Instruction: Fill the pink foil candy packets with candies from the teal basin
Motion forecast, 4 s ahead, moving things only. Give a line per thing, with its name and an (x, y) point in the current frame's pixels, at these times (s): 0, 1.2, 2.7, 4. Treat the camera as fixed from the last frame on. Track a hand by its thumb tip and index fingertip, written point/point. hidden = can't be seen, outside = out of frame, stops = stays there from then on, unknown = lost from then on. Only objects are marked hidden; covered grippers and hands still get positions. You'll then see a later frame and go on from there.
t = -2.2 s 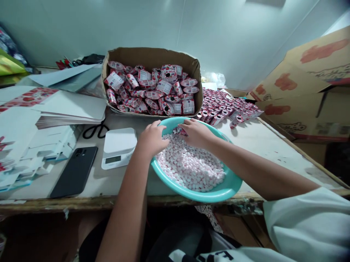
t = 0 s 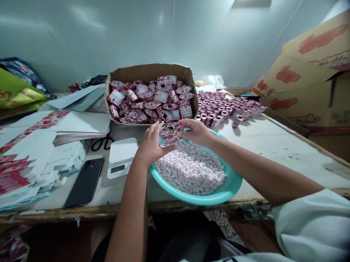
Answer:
pink foil candy packet: (171, 134) (119, 146) (122, 145) (147, 142)
left hand: (175, 146)/(164, 123) (124, 150)/(110, 137) (121, 152)/(119, 140) (139, 151)/(151, 138)
right hand: (177, 133)/(177, 129) (186, 165)/(175, 158) (183, 154)/(179, 151) unknown

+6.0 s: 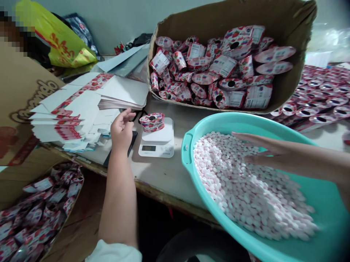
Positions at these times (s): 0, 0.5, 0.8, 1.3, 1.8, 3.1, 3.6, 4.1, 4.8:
pink foil candy packet: (152, 122) (152, 122) (153, 122) (189, 126) (202, 130) (152, 119) (153, 120) (152, 120) (195, 131)
left hand: (133, 122)/(132, 109) (132, 120)/(131, 110) (154, 130)/(148, 116) (186, 131)/(190, 117) (191, 137)/(206, 125) (151, 125)/(144, 116) (140, 118)/(138, 110) (148, 122)/(142, 111) (189, 135)/(206, 125)

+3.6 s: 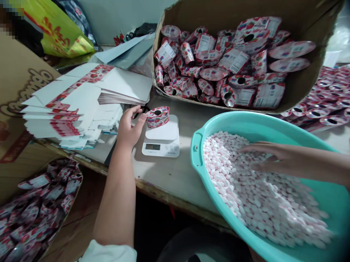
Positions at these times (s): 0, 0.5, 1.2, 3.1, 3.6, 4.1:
pink foil candy packet: (157, 117) (157, 117) (207, 130) (154, 122) stops
left hand: (145, 115)/(141, 106) (152, 119)/(146, 107) (202, 135)/(222, 125) (135, 106)/(138, 101) (140, 108)/(142, 103) (139, 106)/(141, 105)

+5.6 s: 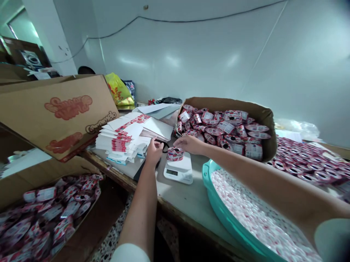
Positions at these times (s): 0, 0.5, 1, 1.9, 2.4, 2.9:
left hand: (162, 143)/(158, 137) (163, 146)/(164, 146) stops
right hand: (180, 146)/(174, 147) (238, 193)/(220, 180) (236, 193)/(230, 193) (178, 148)/(177, 144) (201, 149)/(199, 151) (229, 178)/(226, 182)

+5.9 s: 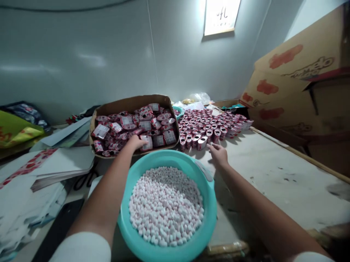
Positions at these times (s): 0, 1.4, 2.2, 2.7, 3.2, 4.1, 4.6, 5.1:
pink foil candy packet: (143, 142) (146, 172) (146, 178) (150, 173) (151, 176) (149, 175) (151, 174) (152, 179)
left hand: (147, 142)/(142, 140) (147, 181)/(150, 169) (146, 191)/(149, 184) (147, 187)/(151, 173) (146, 187)/(151, 175) (146, 188)/(151, 179) (146, 187)/(151, 176) (144, 190)/(152, 180)

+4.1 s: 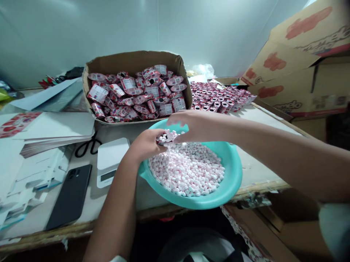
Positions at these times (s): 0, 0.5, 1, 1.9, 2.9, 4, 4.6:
left hand: (168, 148)/(171, 141) (168, 148)/(171, 138) (166, 150)/(172, 142) (169, 149)/(172, 139) (172, 147)/(170, 144) (169, 141)/(168, 132) (166, 138)/(165, 134)

